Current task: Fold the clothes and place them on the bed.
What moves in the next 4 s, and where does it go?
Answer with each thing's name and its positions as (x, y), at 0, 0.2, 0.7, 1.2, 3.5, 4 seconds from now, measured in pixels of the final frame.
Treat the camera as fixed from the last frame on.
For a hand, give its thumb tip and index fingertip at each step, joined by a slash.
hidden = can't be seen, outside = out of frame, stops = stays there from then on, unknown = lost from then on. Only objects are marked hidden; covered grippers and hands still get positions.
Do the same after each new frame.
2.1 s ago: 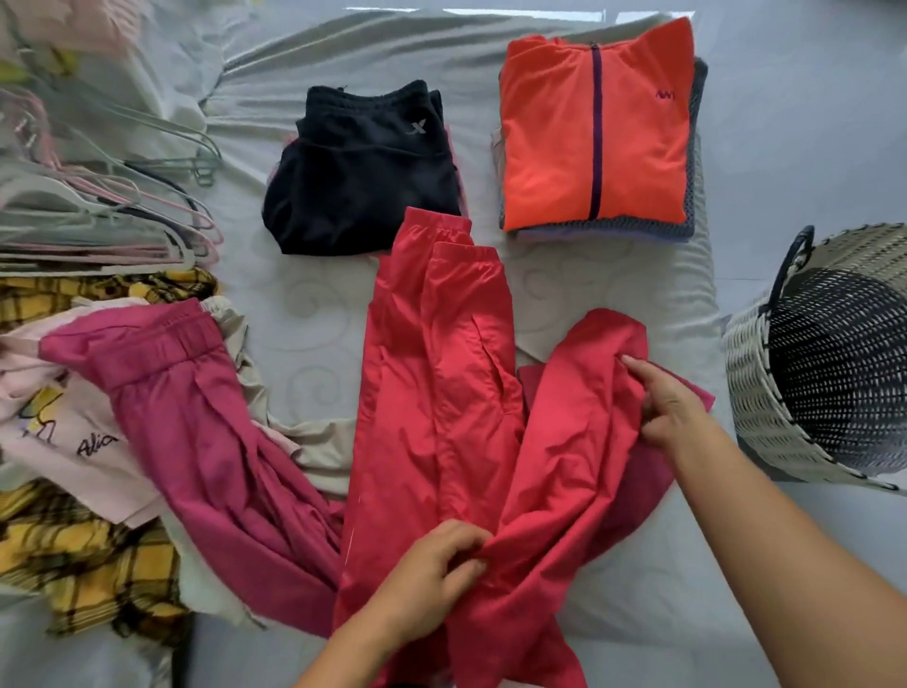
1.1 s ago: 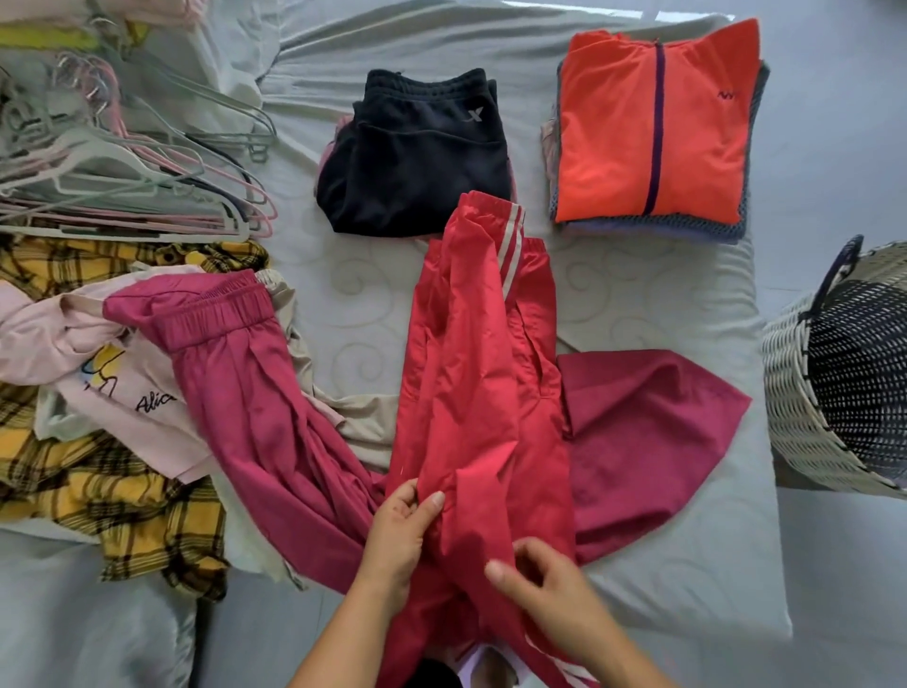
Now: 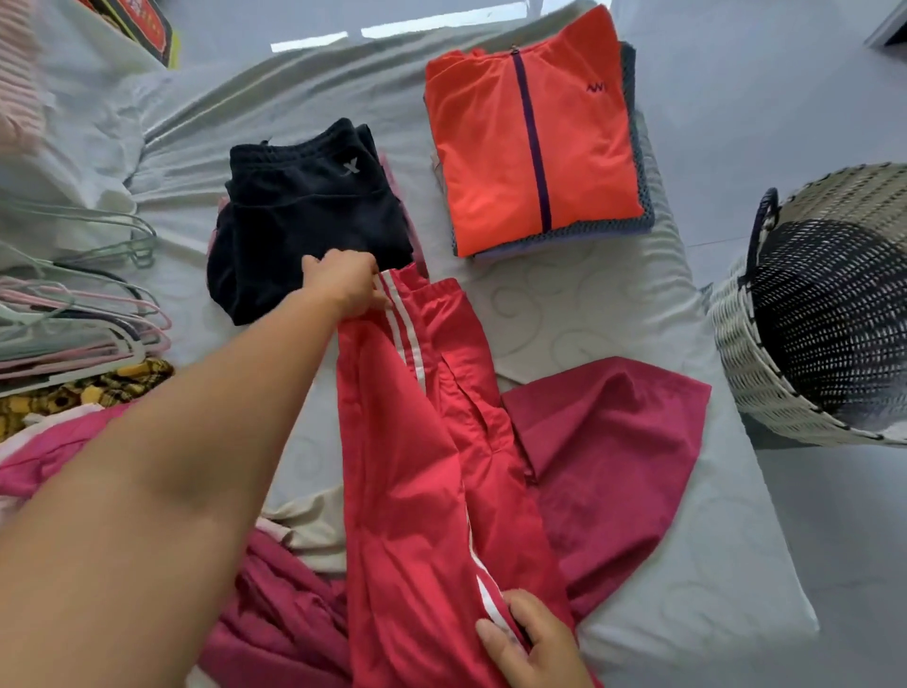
red track jacket with white stripes: (432, 496) (438, 495) (444, 494) (440, 479) (420, 391) (431, 384)
left hand: (390, 294)/(370, 264) (356, 273)/(335, 273) (465, 359)/(448, 305) (448, 365)/(415, 312) (294, 345)/(314, 377) (355, 312)/(339, 299)
right hand: (471, 623)/(472, 598) (478, 627)/(493, 633) (506, 583)/(491, 584) (471, 387)/(480, 359) (522, 321)/(519, 348) (477, 289)/(490, 301)

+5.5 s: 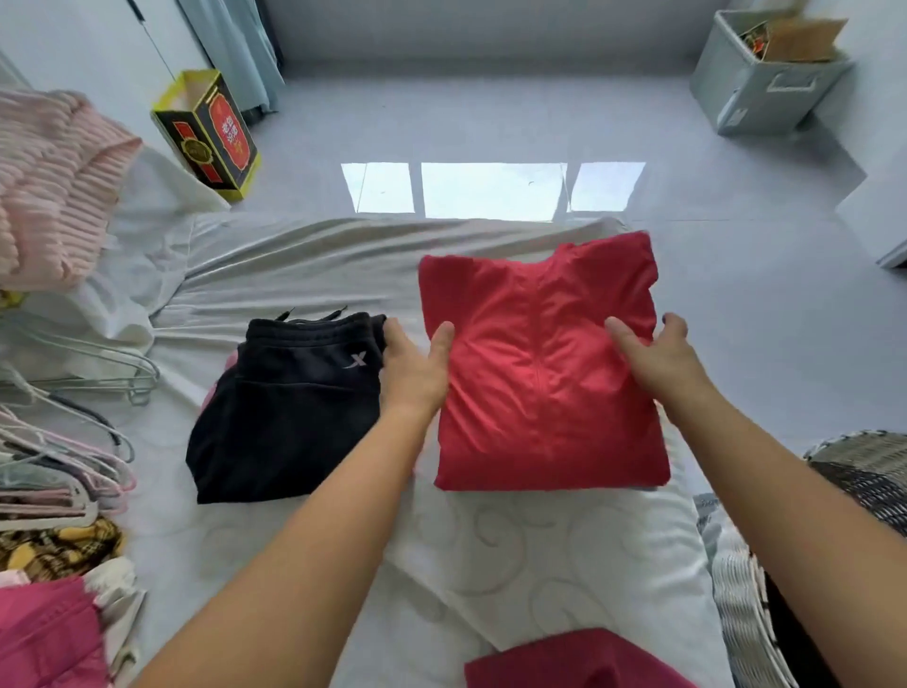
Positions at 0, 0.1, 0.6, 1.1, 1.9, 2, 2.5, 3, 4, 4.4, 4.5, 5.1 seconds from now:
red track jacket with white stripes: (546, 369) (543, 361) (545, 348) (536, 345) stops
left hand: (450, 321)/(408, 311) (509, 364)/(468, 322) (553, 355)/(523, 321) (365, 515)/(342, 470) outside outside outside unknown
right hand: (605, 317)/(633, 315) (589, 335)/(626, 306) (571, 346)/(590, 315) (593, 370)/(615, 341) outside outside outside unknown

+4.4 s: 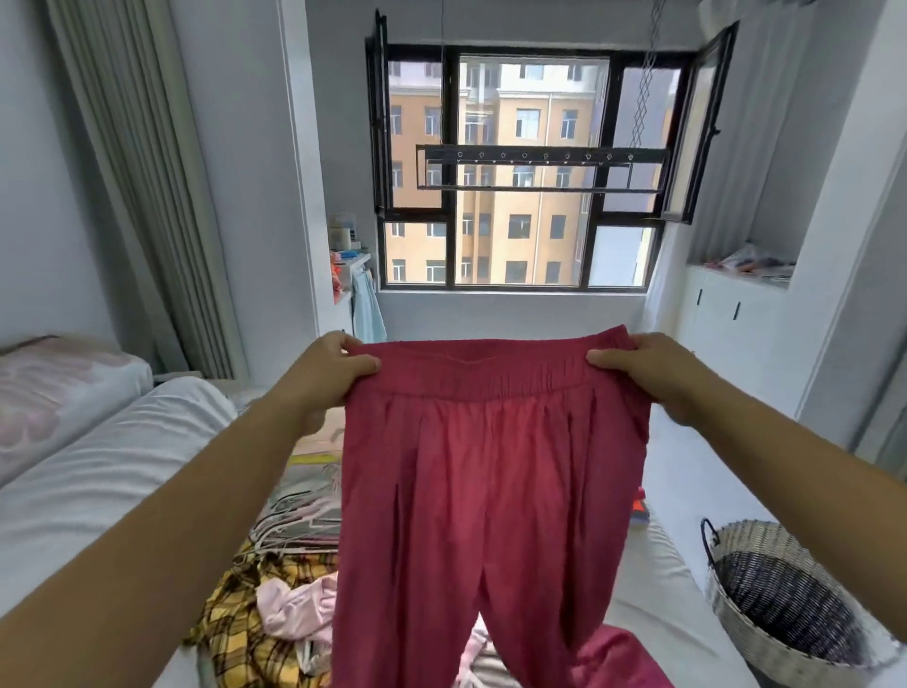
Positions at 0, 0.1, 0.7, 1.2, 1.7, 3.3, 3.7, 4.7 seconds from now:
magenta trousers: (489, 539) (504, 538) (654, 515) (761, 498) (827, 447) (578, 335) (651, 294) (589, 596)
left hand: (379, 358)/(375, 351) (419, 349)/(407, 339) (524, 416)/(529, 423) (616, 515)/(641, 606) (666, 506)/(726, 550) (478, 307)/(481, 302) (490, 309)/(490, 304) outside
right hand: (584, 353)/(583, 353) (564, 355)/(559, 353) (673, 276)/(662, 263) (828, 167)/(809, 154) outside (736, 175)/(736, 162) (790, 173)/(785, 166) (620, 474)/(603, 463)

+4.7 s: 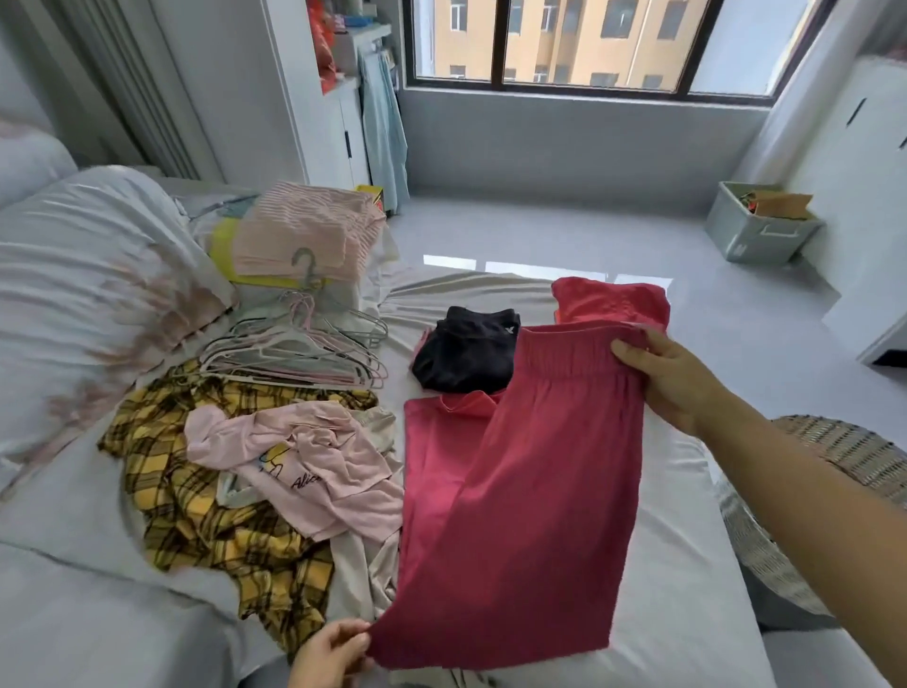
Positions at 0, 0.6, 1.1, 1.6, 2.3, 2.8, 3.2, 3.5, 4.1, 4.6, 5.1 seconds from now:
magenta trousers: (524, 518) (485, 482) (484, 495) (512, 384) (528, 490) (527, 498) (530, 496) (530, 475) (535, 464) (486, 381) (456, 441)
left hand: (367, 649)/(370, 645) (421, 510)/(402, 502) (447, 470)/(443, 481) (462, 369)/(463, 367) (483, 524)/(471, 523) (476, 492)/(462, 476) (481, 469)/(449, 475) (467, 451)/(458, 443) (532, 446)/(499, 444) (400, 392)/(458, 403) (426, 420)/(417, 435)
right hand: (621, 352)/(603, 328) (538, 472)/(557, 478) (521, 451)/(521, 455) (574, 358)/(566, 365) (576, 537)/(584, 550) (585, 511)/(595, 520) (568, 497)/(574, 507) (575, 489)/(573, 484) (550, 465)/(556, 472) (485, 394)/(462, 386) (491, 427)/(515, 442)

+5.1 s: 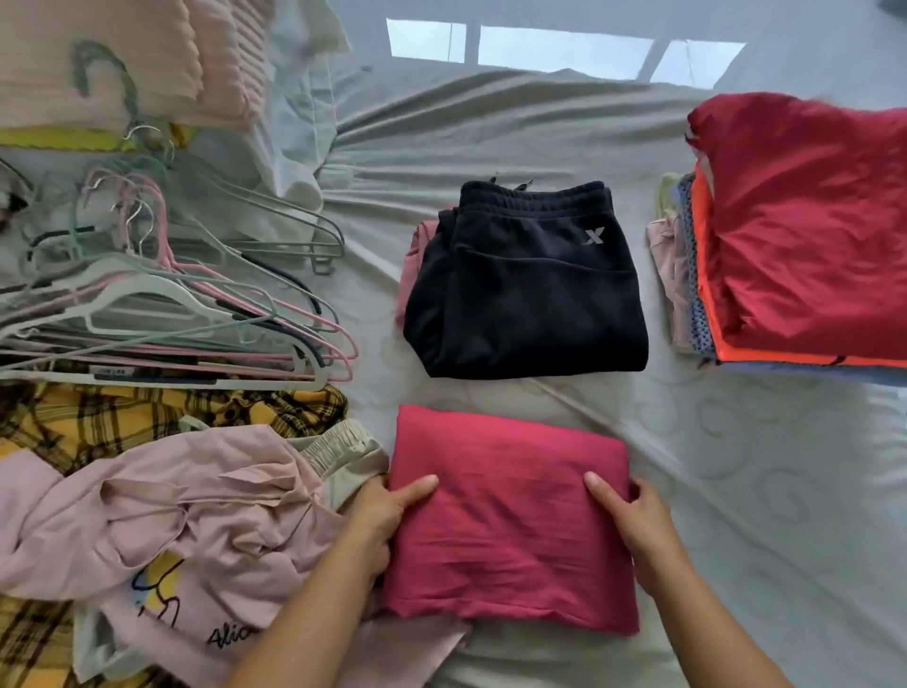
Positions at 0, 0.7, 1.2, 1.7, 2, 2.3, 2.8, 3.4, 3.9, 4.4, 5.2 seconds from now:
magenta trousers: (510, 519) (529, 259) (528, 266) (537, 268) stops
light pink printed T-shirt: (191, 546) (191, 546) (191, 546) (257, 547) (286, 584) (475, 608) (596, 573) (600, 590) (616, 590) (690, 613) outside
left hand: (446, 476)/(427, 471) (496, 275)/(460, 218) (482, 319)/(458, 277) (264, 525)/(258, 478) (295, 545)/(279, 541) (561, 591)/(544, 588) (493, 567)/(469, 547) (442, 583)/(441, 528) (440, 523)/(447, 518) (445, 483)/(472, 473) unknown
right hand: (573, 476)/(605, 471) (568, 271)/(597, 217) (566, 293)/(580, 250) (353, 610)/(371, 573) (465, 618)/(463, 631) (691, 643)/(691, 660) (786, 608)/(823, 571) (775, 612)/(778, 572) (805, 536)/(832, 547) outside unknown

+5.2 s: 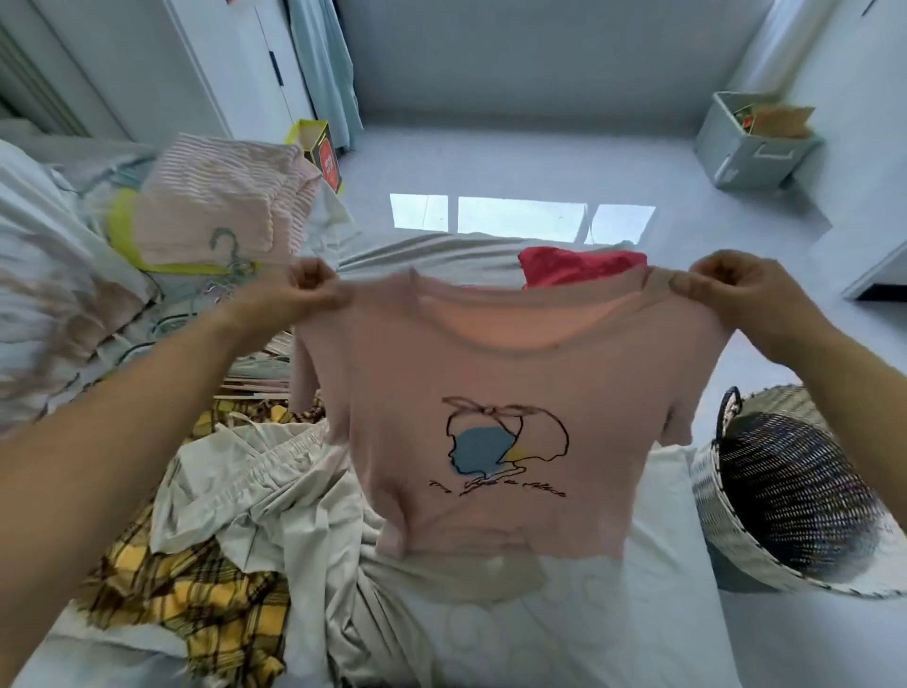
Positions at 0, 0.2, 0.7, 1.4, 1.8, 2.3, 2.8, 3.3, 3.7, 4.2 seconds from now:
light pink printed T-shirt: (507, 418) (503, 322) (508, 388) (486, 521) (482, 502) (481, 488) (478, 492) (488, 517) (485, 513) (511, 507)
left hand: (352, 304)/(347, 299) (314, 152)/(313, 151) (332, 407)/(336, 395) (402, 639)/(402, 647) (385, 417)/(375, 425) (377, 401)/(369, 400) (365, 560)/(361, 549) (358, 589)/(369, 594) (376, 568)/(376, 570) (429, 532)/(433, 540)
right hand: (669, 276)/(685, 285) (727, 134)/(719, 160) (714, 414)/(729, 429) (564, 631)/(582, 642) (569, 416)/(574, 432) (589, 403)/(591, 399) (578, 517)/(586, 515) (451, 596)/(442, 575) (457, 584)/(449, 577) (485, 576)/(497, 572)

